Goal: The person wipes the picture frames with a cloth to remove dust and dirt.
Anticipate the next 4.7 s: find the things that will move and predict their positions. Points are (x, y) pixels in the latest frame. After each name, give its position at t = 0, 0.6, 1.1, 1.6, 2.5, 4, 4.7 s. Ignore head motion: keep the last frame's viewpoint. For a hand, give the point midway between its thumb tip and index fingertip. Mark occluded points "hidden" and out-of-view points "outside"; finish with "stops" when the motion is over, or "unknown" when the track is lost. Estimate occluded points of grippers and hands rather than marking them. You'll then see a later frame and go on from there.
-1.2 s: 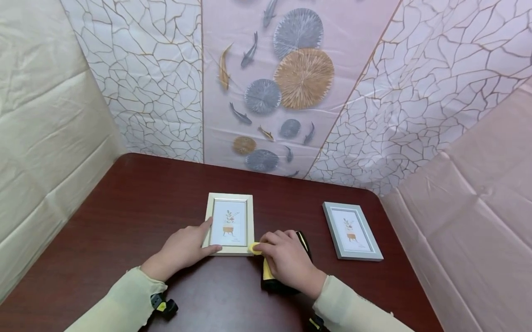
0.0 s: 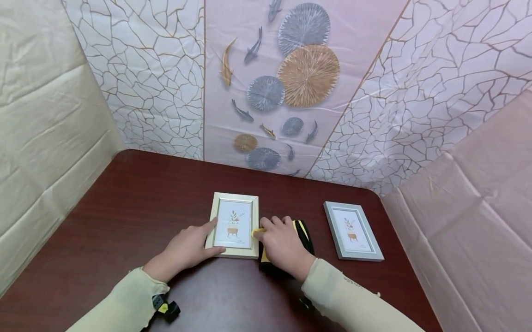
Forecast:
yellow cloth with black trim: (283, 249) (280, 232) (279, 220) (279, 214) (269, 202) (253, 200) (275, 201)
right hand: (266, 236) (265, 218) (265, 207) (264, 201) (249, 199) (235, 197) (260, 201)

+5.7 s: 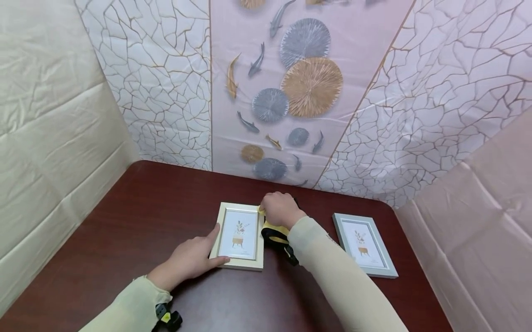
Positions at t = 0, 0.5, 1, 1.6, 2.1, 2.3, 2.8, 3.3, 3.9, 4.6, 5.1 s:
yellow cloth with black trim: (278, 224) (281, 233) (283, 244) (286, 259) (288, 271) (289, 274) (288, 276) (289, 285) (289, 294) (289, 290) (288, 276)
right hand: (270, 209) (269, 213) (268, 223) (267, 237) (267, 249) (268, 251) (268, 253) (267, 260) (267, 266) (268, 262) (268, 251)

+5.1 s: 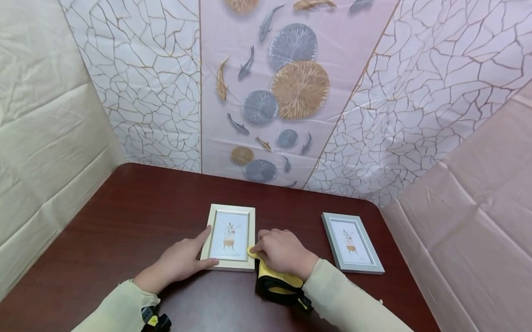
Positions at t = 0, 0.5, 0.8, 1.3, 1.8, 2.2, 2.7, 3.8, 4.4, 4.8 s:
yellow cloth with black trim: (279, 276) (277, 264) (275, 260) (271, 252) (269, 242) (268, 235) (270, 248) (277, 277) (279, 289) (278, 287)
right hand: (259, 251) (260, 240) (259, 235) (258, 225) (259, 215) (259, 212) (258, 222) (257, 251) (257, 263) (256, 262)

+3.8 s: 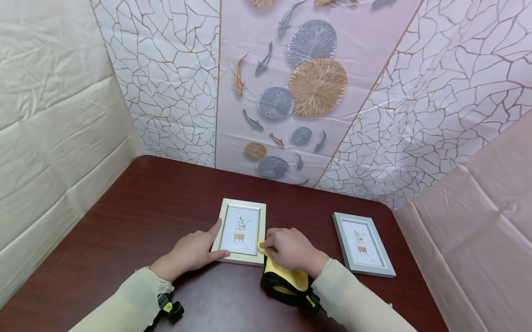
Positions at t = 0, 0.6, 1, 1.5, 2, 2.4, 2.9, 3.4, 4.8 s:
yellow cloth with black trim: (287, 274) (288, 285) (288, 284) (289, 283) (277, 276) (263, 273) (265, 274) (281, 280) (280, 253)
right hand: (268, 246) (267, 258) (266, 257) (265, 260) (254, 258) (241, 256) (241, 256) (259, 258) (267, 229)

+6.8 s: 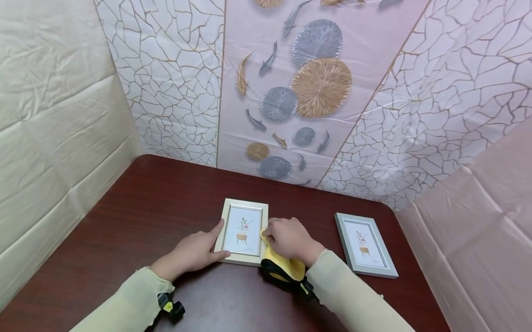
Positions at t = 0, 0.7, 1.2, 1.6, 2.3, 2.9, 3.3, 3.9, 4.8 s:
yellow cloth with black trim: (283, 261) (283, 266) (281, 255) (281, 254) (283, 259) (286, 294) (285, 292) (268, 310) (227, 319)
left hand: (233, 235) (233, 236) (233, 236) (233, 235) (232, 234) (233, 236) (242, 248) (269, 303) (245, 288)
right hand: (273, 239) (270, 237) (270, 228) (270, 227) (270, 231) (271, 261) (289, 265) (274, 295) (254, 327)

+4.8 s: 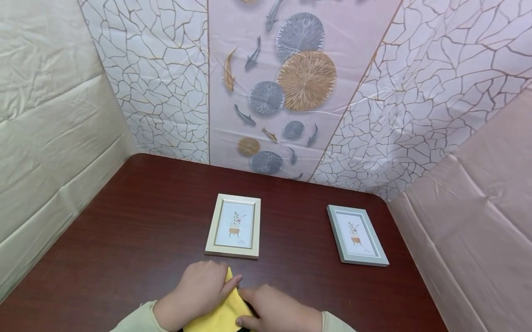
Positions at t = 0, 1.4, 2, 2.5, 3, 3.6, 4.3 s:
yellow cloth with black trim: (218, 309) (212, 296) (210, 286) (210, 284) (211, 284) (210, 283) (205, 279)
left hand: (236, 280) (220, 258) (222, 245) (224, 249) (227, 249) (223, 247) (223, 241)
right hand: (244, 317) (267, 288) (269, 290) (269, 290) (271, 243) (264, 239) (263, 239)

